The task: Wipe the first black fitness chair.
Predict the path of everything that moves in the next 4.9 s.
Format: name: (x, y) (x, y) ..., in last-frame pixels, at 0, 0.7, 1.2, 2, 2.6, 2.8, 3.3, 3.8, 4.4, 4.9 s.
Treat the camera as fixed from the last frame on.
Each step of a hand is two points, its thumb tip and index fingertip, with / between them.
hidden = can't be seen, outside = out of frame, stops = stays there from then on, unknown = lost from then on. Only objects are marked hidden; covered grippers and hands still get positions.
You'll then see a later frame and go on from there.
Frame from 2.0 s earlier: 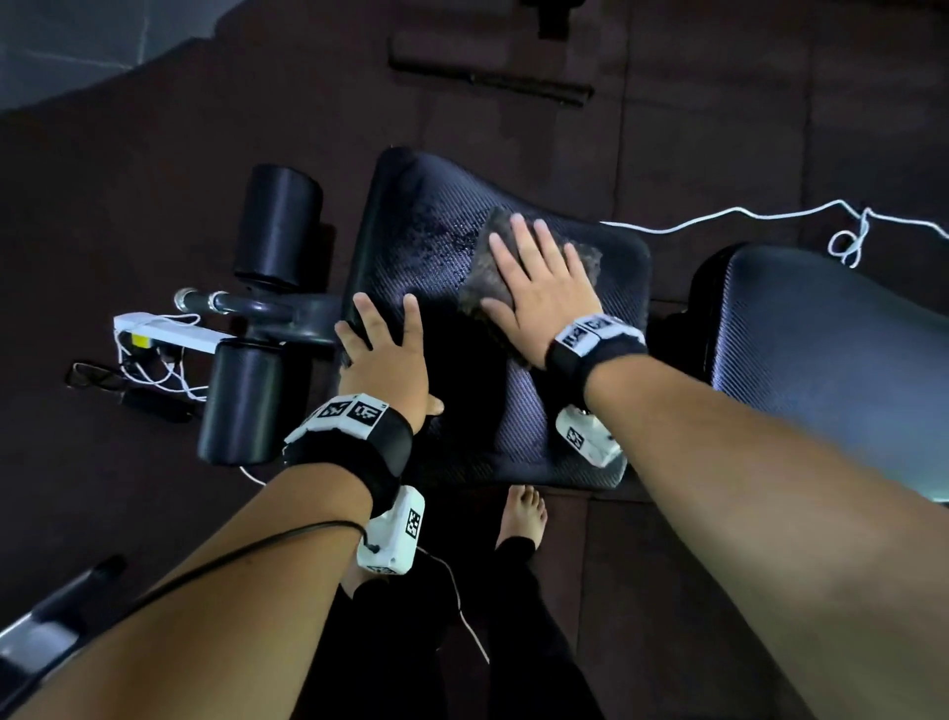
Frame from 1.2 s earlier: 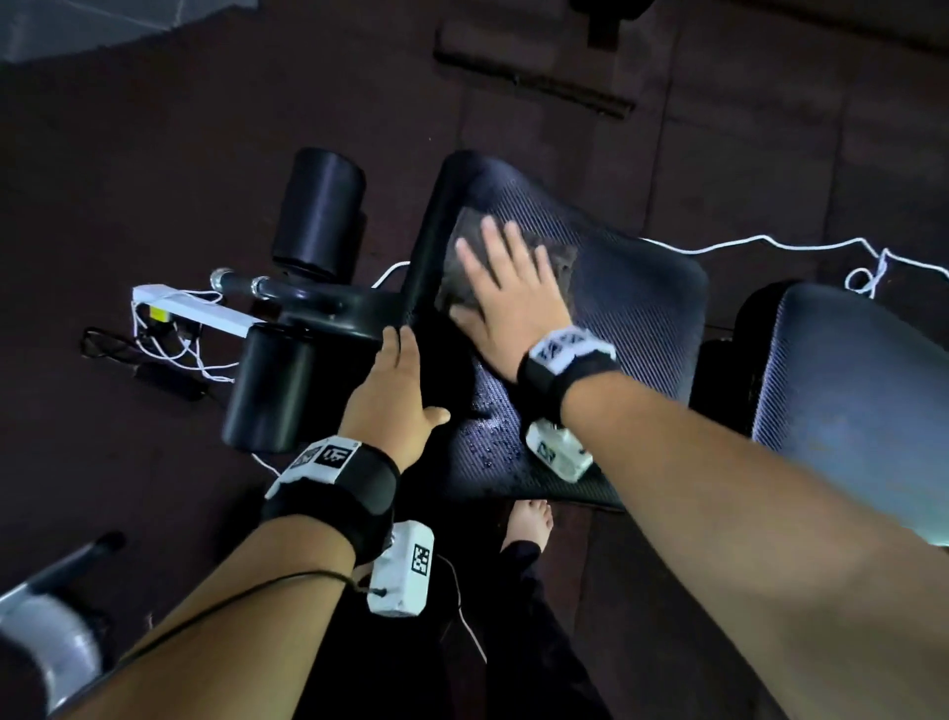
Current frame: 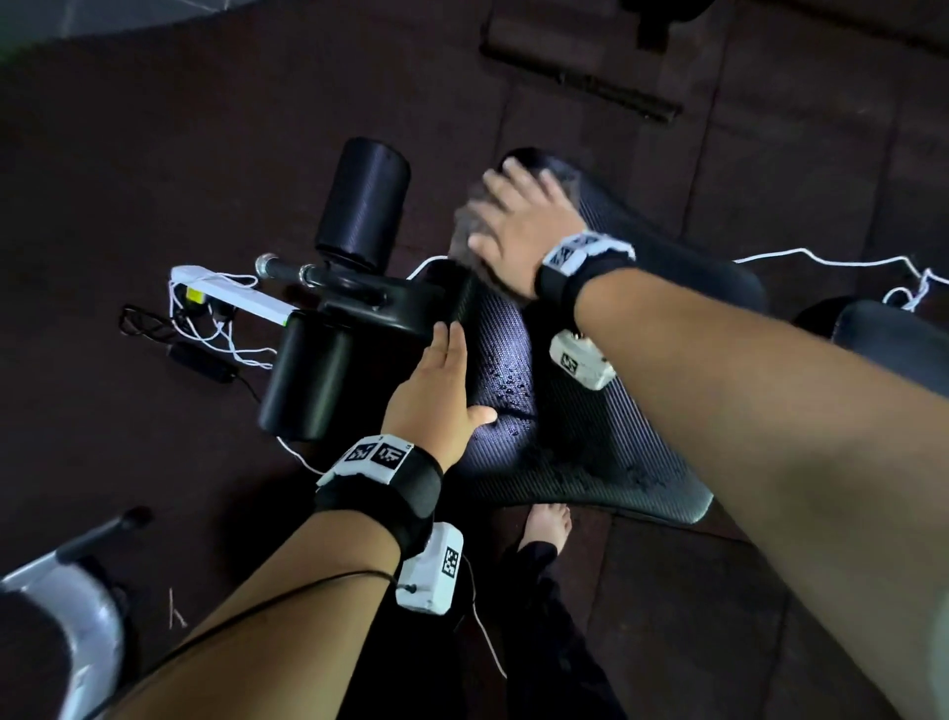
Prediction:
gray-brown cleaning cloth: (507, 223) (539, 293) (536, 331) (609, 452) (678, 434) (691, 409) (696, 312) (520, 348) (473, 345) (472, 364)
left hand: (492, 407)/(453, 320) (457, 466)/(435, 384) (459, 510)/(430, 404) (467, 505)/(432, 404) (464, 504)/(432, 403) (466, 505)/(433, 403) (466, 505)/(433, 404) (461, 503)/(425, 405) (421, 495)/(397, 439) (410, 497)/(402, 458)
right hand: (476, 236)/(480, 200) (494, 329)/(507, 273) (493, 362)/(510, 304) (585, 464)/(605, 407) (645, 446)/(667, 394) (652, 420)/(690, 379) (634, 327)/(671, 282) (481, 385)/(485, 324) (429, 381)/(435, 333) (427, 403)/(432, 349)

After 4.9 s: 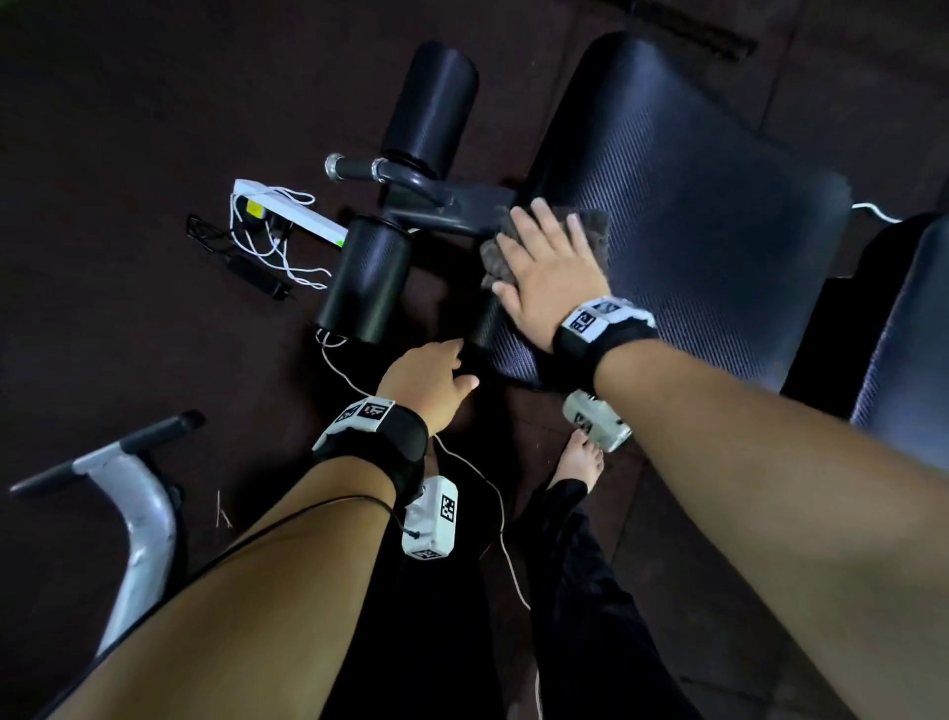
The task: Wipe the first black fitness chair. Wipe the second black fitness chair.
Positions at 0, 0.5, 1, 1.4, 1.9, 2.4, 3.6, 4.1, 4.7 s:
gray-brown cleaning cloth: (546, 249) (545, 329) hidden hidden hidden hidden hidden hidden hidden
left hand: (474, 378)/(465, 346) (432, 383)/(429, 343) unknown
right hand: (499, 284)/(505, 235) (556, 355)/(543, 310) unknown

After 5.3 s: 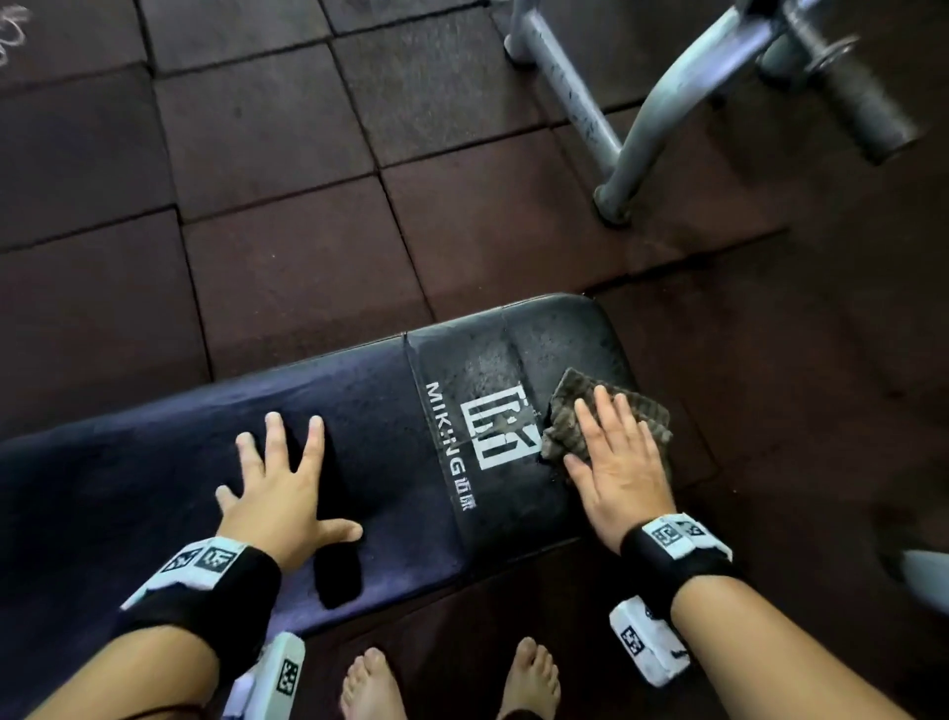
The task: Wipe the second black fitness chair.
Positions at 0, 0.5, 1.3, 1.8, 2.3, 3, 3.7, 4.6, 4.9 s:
gray-brown cleaning cloth: (601, 420) (566, 345) (613, 449) (605, 426) (564, 320) (546, 351) (470, 342) (509, 420) (516, 509)
right hand: (567, 457)/(577, 402) (530, 374)/(536, 328) (576, 495)/(579, 436) (565, 466)/(570, 413) (531, 350)/(534, 307) (506, 387)/(508, 342) (434, 375)/(437, 329) (471, 458)/(470, 405) (481, 561)/(478, 496)

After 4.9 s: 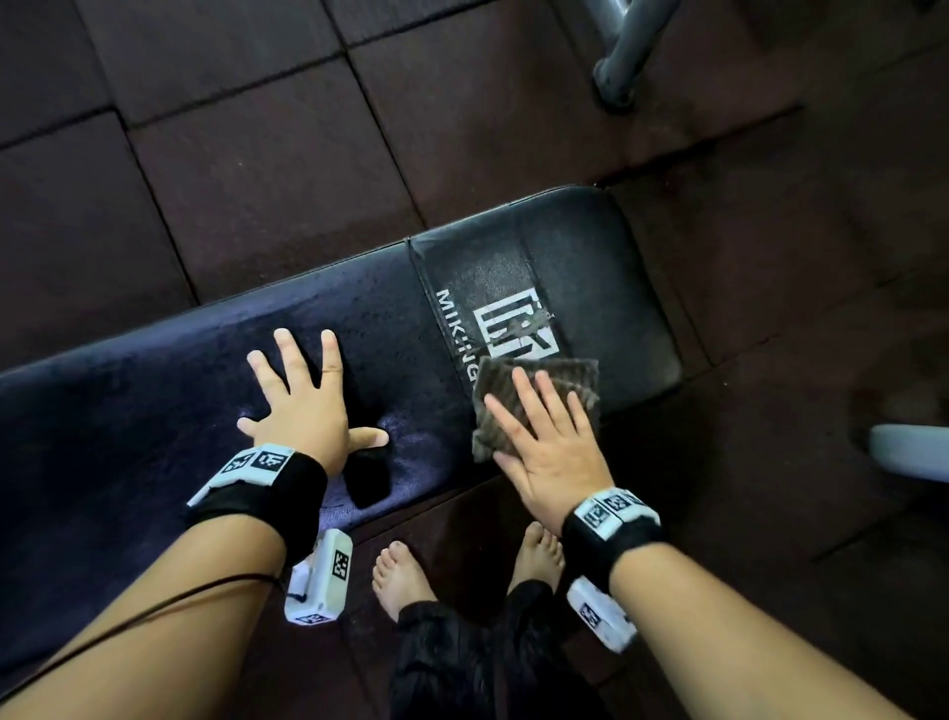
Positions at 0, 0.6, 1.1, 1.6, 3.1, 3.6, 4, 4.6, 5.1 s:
gray-brown cleaning cloth: (534, 407) (593, 387) (590, 279) (578, 219) (381, 281) (385, 308) (357, 410) (361, 395) (405, 393)
left hand: (395, 440)/(331, 337) (396, 439)/(333, 336) (394, 439)/(332, 337) (394, 437)/(331, 336) (231, 483)/(143, 395) stops
right hand: (503, 455)/(496, 398) (556, 434)/(556, 377) (547, 314)/(561, 263) (537, 248)/(552, 202) (338, 312)/(339, 261) (349, 356)/(352, 301) (329, 451)/(316, 394) (332, 444)/(318, 389) (365, 430)/(368, 367)

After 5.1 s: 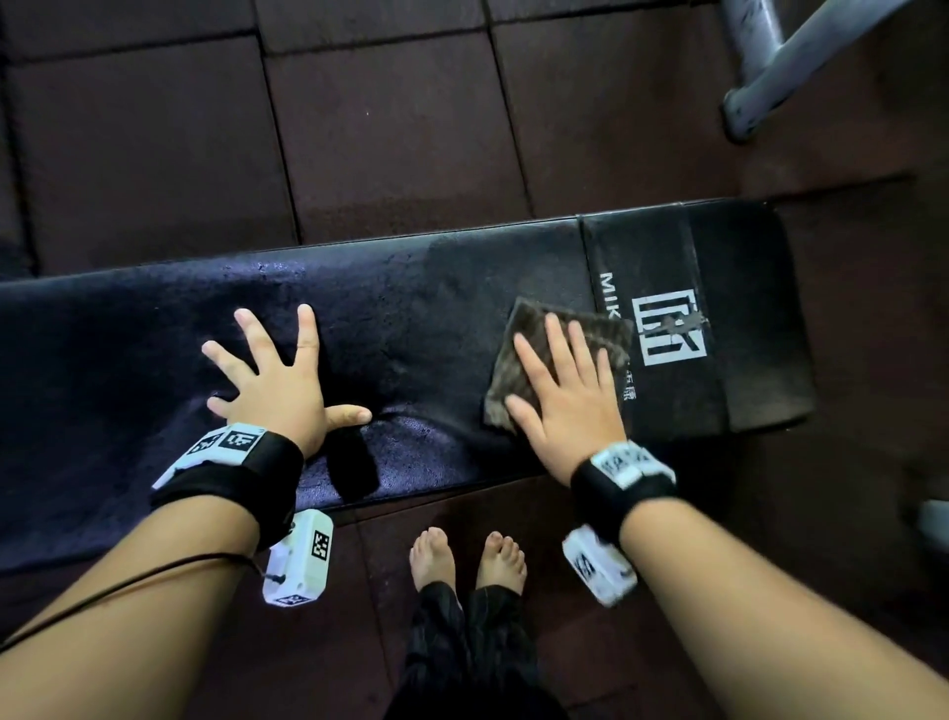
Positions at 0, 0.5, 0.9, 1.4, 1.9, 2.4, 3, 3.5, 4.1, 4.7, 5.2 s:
gray-brown cleaning cloth: (555, 365) (518, 371) (566, 391) (563, 376) (539, 297) (486, 308) (450, 296) (344, 375) (344, 343) (398, 333) (346, 446)
left hand: (373, 413)/(309, 308) (372, 415)/(311, 310) (374, 416)/(314, 312) (374, 414)/(311, 308) (375, 412)/(309, 307) (356, 414)/(305, 309) (211, 447)/(131, 332) (216, 446)/(133, 330) (217, 444)/(132, 330) (219, 447)/(137, 330) (214, 445)/(141, 332)
right hand: (508, 393)/(518, 333) (475, 397)/(481, 337) (510, 423)/(527, 361) (513, 402)/(526, 343) (496, 316)/(511, 263) (440, 344)/(448, 282) (399, 343)/(410, 285) (300, 423)/(295, 362) (309, 390)/(302, 331) (348, 365)/(365, 305) (306, 486)/(305, 418)

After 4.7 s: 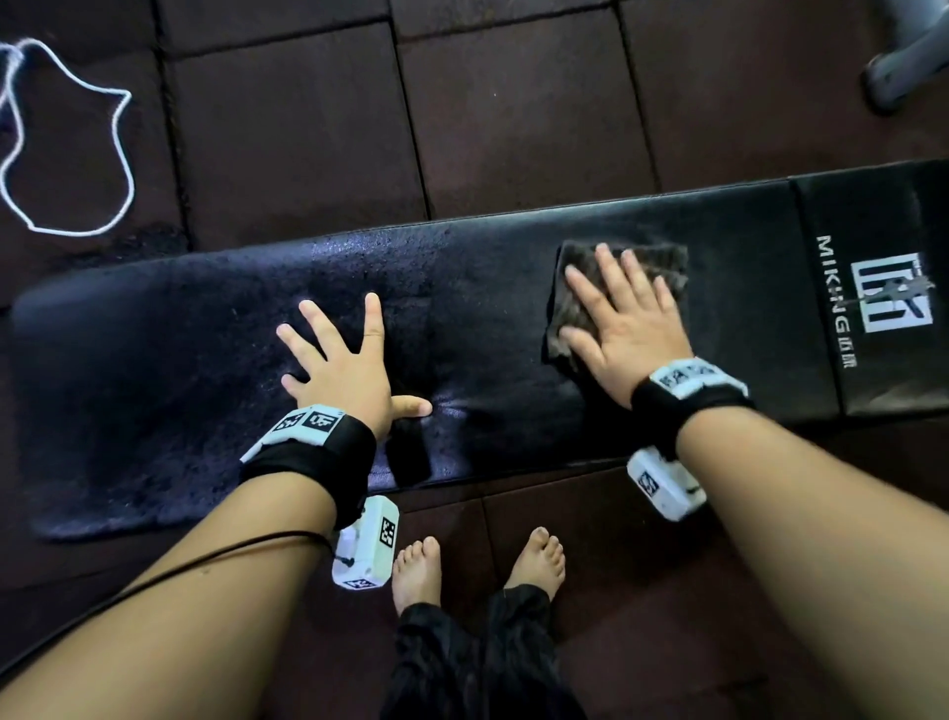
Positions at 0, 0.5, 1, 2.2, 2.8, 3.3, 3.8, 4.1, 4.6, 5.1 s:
gray-brown cleaning cloth: (614, 297) (560, 408) (531, 440) (622, 396) (729, 386) (694, 361) (582, 294) (676, 264) (543, 287) (373, 361)
left hand: (438, 406)/(371, 292) (434, 404)/(374, 294) (433, 409)/(375, 297) (434, 407)/(377, 297) (434, 406)/(376, 296) (435, 407)/(378, 296) (435, 405)/(374, 295) (435, 402)/(374, 292) (334, 421)/(318, 323) (224, 423)/(191, 326)
right hand: (563, 329)/(573, 271) (522, 446)/(517, 381) (490, 481)/(494, 414) (579, 431)/(586, 367) (672, 408)/(694, 350) (646, 377)/(665, 320) (548, 321)/(557, 258) (615, 281)/(653, 228) (494, 316)/(517, 255) (339, 411)/(333, 349)

